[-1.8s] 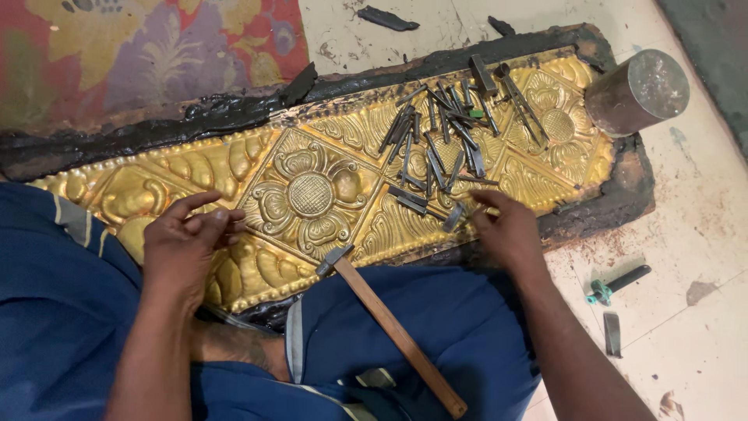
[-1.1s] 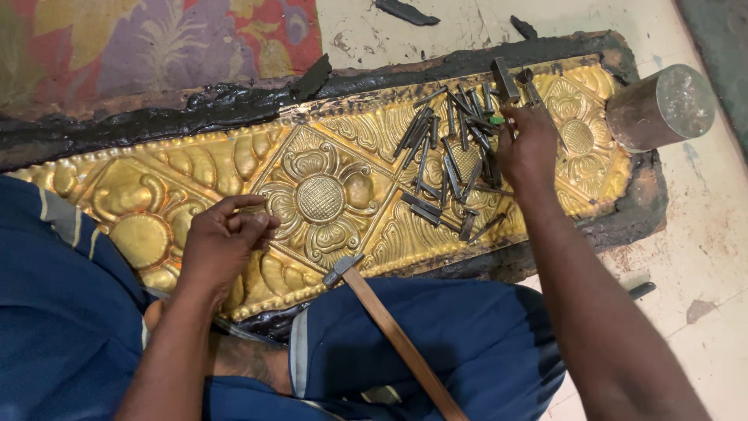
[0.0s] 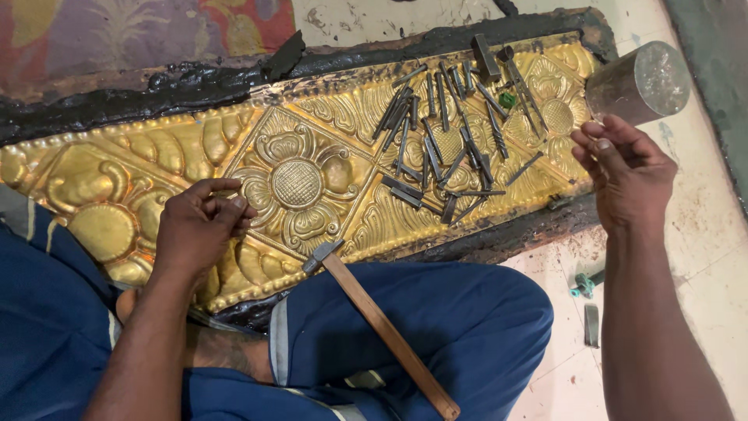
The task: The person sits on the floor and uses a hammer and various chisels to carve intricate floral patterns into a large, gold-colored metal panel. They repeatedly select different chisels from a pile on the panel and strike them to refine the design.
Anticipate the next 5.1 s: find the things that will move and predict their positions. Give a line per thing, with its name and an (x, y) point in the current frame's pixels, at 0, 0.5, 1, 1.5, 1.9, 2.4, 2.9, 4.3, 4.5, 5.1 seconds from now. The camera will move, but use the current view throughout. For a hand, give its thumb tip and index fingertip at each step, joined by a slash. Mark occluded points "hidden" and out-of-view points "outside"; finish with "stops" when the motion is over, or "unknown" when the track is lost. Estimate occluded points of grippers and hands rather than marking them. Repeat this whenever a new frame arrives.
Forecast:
wooden-handled hammer: (376, 318) (376, 318) (376, 318) (387, 314) (502, 243) (439, 200) (427, 223) (405, 212) (420, 201) (417, 214)
round-headed steel punch: hidden hidden hidden (241, 231) (298, 198) (316, 204) (318, 209) (305, 210) (285, 207) (315, 212)
left hand: (241, 199)/(240, 187) (238, 203)/(238, 192) (374, 295)/(381, 241) (264, 243)/(257, 228) (312, 200)/(305, 200) (319, 206)/(313, 199) (320, 210)/(314, 205) (306, 207)/(308, 205) (289, 207)/(297, 203) (310, 215)/(312, 206)
right hand: (599, 138)/(600, 120) (501, 122)/(508, 111) (424, 272)/(427, 260) (371, 354)/(387, 336) (485, 293)/(490, 278) (440, 229)/(428, 214) (420, 244)/(404, 226) (417, 239)/(403, 224) (432, 237)/(425, 225) (419, 284)/(408, 224)

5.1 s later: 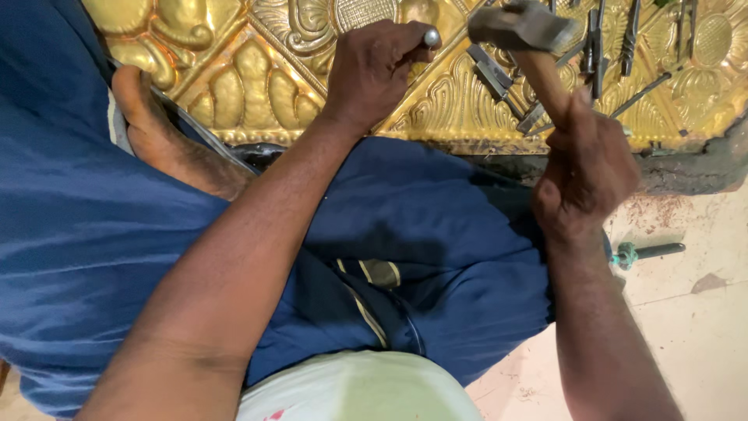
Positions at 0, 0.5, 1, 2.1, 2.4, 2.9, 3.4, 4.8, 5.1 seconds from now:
wooden-handled hammer: (552, 94) (560, 106) (526, 102) (538, 108) (525, 101) (506, 99) (512, 101) (529, 92) (518, 96)
left hand: (416, 46)/(427, 33) (421, 49)/(427, 38) (412, 50)/(425, 35) (412, 46)/(425, 35) (409, 45)/(424, 31) (412, 49)/(425, 33) (402, 54)/(427, 32) stops
right hand: (551, 171)/(569, 92) (543, 174)/(567, 100) (527, 189)/(551, 126) (550, 134)/(572, 108) (517, 164)/(540, 108) (521, 124)/(520, 100) (530, 130)/(532, 106) (548, 121)/(552, 95) (540, 117)/(539, 92)

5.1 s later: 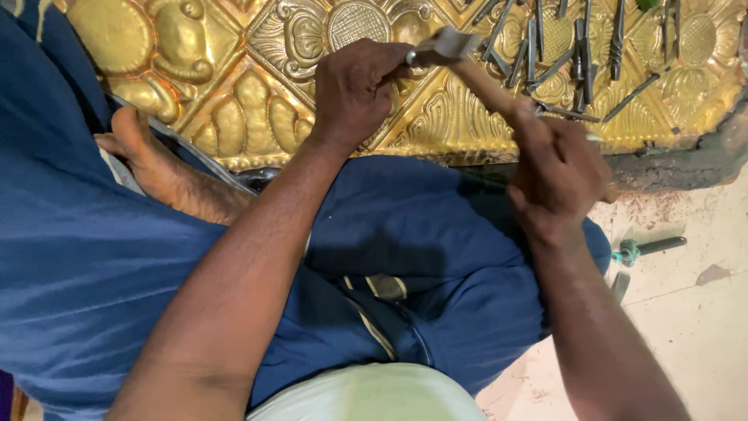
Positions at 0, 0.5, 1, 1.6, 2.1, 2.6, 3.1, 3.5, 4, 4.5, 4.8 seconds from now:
wooden-handled hammer: (503, 102) (502, 109) (520, 119) (495, 103) (547, 99) (516, 82) (487, 95) (507, 111) (495, 94) (480, 95) (626, 78)
round-headed steel punch: (407, 61) (407, 58) (406, 57) (399, 50) (392, 47) (399, 52) (398, 48) (399, 48) (394, 46) (392, 46) outside
left hand: (390, 64)/(415, 48) (390, 60)/(413, 42) (387, 58)/(411, 38) (390, 52)/(403, 33) (394, 54)/(408, 42) (398, 54)/(408, 44) (407, 52)/(408, 40) (395, 56)/(402, 41) (393, 48)/(405, 33) (393, 46)/(400, 32) outside
right hand: (527, 120)/(521, 98) (527, 122)/(521, 112) (539, 133)/(538, 115) (522, 133)/(518, 107) (538, 160)/(574, 88) (530, 119)/(547, 84) (516, 123)/(498, 94) (523, 123)/(524, 108) (511, 122)/(503, 92) (506, 129)/(501, 91) (611, 116)/(647, 82)

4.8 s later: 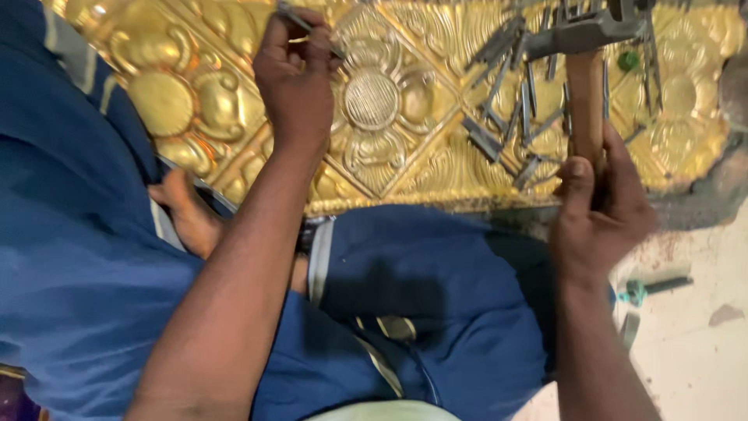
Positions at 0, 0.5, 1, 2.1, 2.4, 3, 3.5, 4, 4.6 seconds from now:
wooden-handled hammer: (587, 123) (554, 129) (517, 110) (498, 110) (500, 105) (544, 96) (563, 111) (510, 110) (486, 122)
round-headed steel punch: (309, 30) (429, 42) (434, 47) (421, 38) (418, 46) (436, 40) (397, 36) (416, 40) (410, 52)
left hand: (323, 36)/(321, 28) (427, 49)/(428, 37) (421, 53)/(431, 43) (428, 44)/(435, 38) (427, 47)/(432, 46) (428, 50)/(432, 47) (410, 46)/(419, 42) (417, 43)/(425, 39) (421, 50)/(423, 46)
right hand: (578, 155)/(606, 126) (521, 196)/(566, 141) (503, 175)/(526, 117) (490, 172)/(511, 119) (497, 174)/(526, 119) (527, 166)/(563, 114) (525, 188)/(581, 133) (508, 198)/(534, 153) (485, 205)/(504, 147)

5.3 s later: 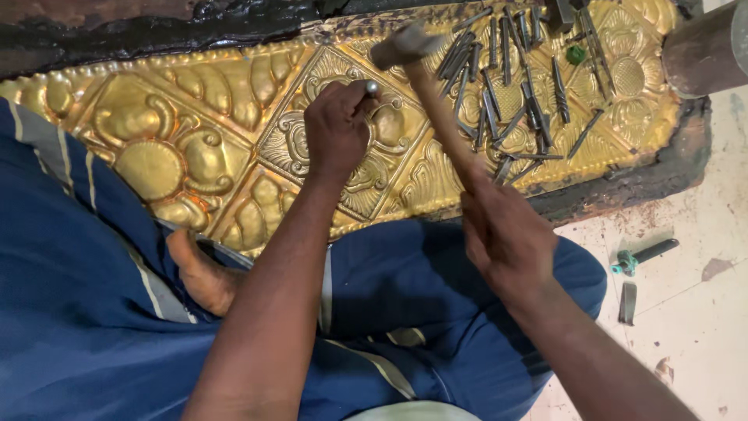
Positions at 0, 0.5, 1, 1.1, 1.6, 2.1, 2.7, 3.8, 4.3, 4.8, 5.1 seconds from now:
wooden-handled hammer: (451, 138) (456, 136) (460, 130) (431, 148) (506, 197) (492, 123) (465, 112) (462, 110) (461, 110) (458, 110) (453, 111)
round-headed steel punch: (366, 96) (364, 99) (364, 98) (357, 103) (354, 64) (398, 61) (398, 67) (386, 66) (383, 67) (381, 70) (375, 69)
left hand: (365, 100)/(368, 91) (364, 102)/(368, 92) (362, 102)/(366, 90) (361, 104)/(368, 93) (374, 73)/(372, 72) (402, 71)/(405, 67) (402, 78)/(399, 73) (398, 67)/(402, 60) (396, 71)/(397, 66) (389, 72)/(396, 59) (383, 73)/(391, 63)
right hand: (467, 196)/(477, 162) (465, 193)/(484, 157) (468, 187)/(488, 147) (445, 204)/(448, 157) (495, 229)/(523, 184) (489, 181)/(510, 135) (475, 171)/(480, 126) (477, 176)/(487, 126) (479, 180)/(487, 132) (467, 178)/(476, 127) (466, 181)/(475, 133)

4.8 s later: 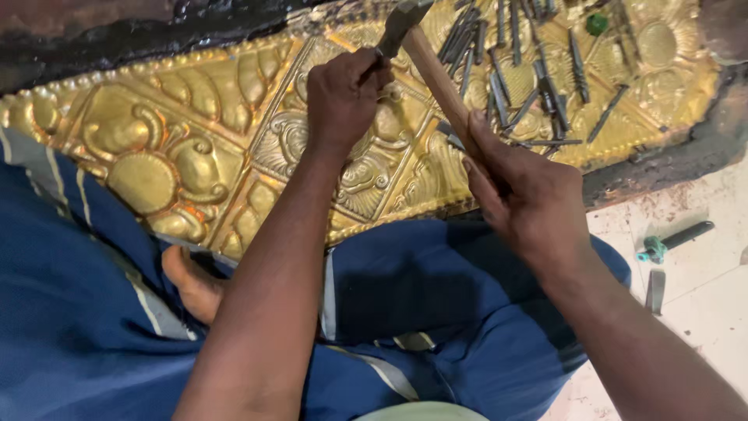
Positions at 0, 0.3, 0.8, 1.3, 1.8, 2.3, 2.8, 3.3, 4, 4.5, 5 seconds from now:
wooden-handled hammer: (452, 103) (447, 105) (452, 107) (523, 166) (493, 142) (507, 125) (510, 121) (507, 116) (501, 119) (503, 152) (529, 211)
round-headed steel punch: (374, 66) (368, 64) (367, 66) (323, 45) (407, 63) (417, 66) (416, 63) (408, 55) (402, 54) (246, 106) (277, 213)
left hand: (383, 67)/(389, 52) (377, 68)/(385, 57) (379, 67)/(382, 56) (339, 46)/(338, 53) (407, 70)/(415, 68) (414, 75)/(419, 72) (407, 73)/(413, 63) (412, 65)/(406, 65) (403, 64)/(400, 61) (265, 102)/(257, 93) (294, 213)/(288, 214)
right hand: (466, 176)/(472, 120) (467, 178)/(472, 127) (469, 178)/(471, 123) (505, 211)/(539, 163) (482, 195)/(510, 148) (487, 189)/(519, 153) (492, 182)/(527, 147) (484, 176)/(515, 143) (479, 174)/(511, 140) (489, 188)/(522, 147) (515, 245)/(539, 207)

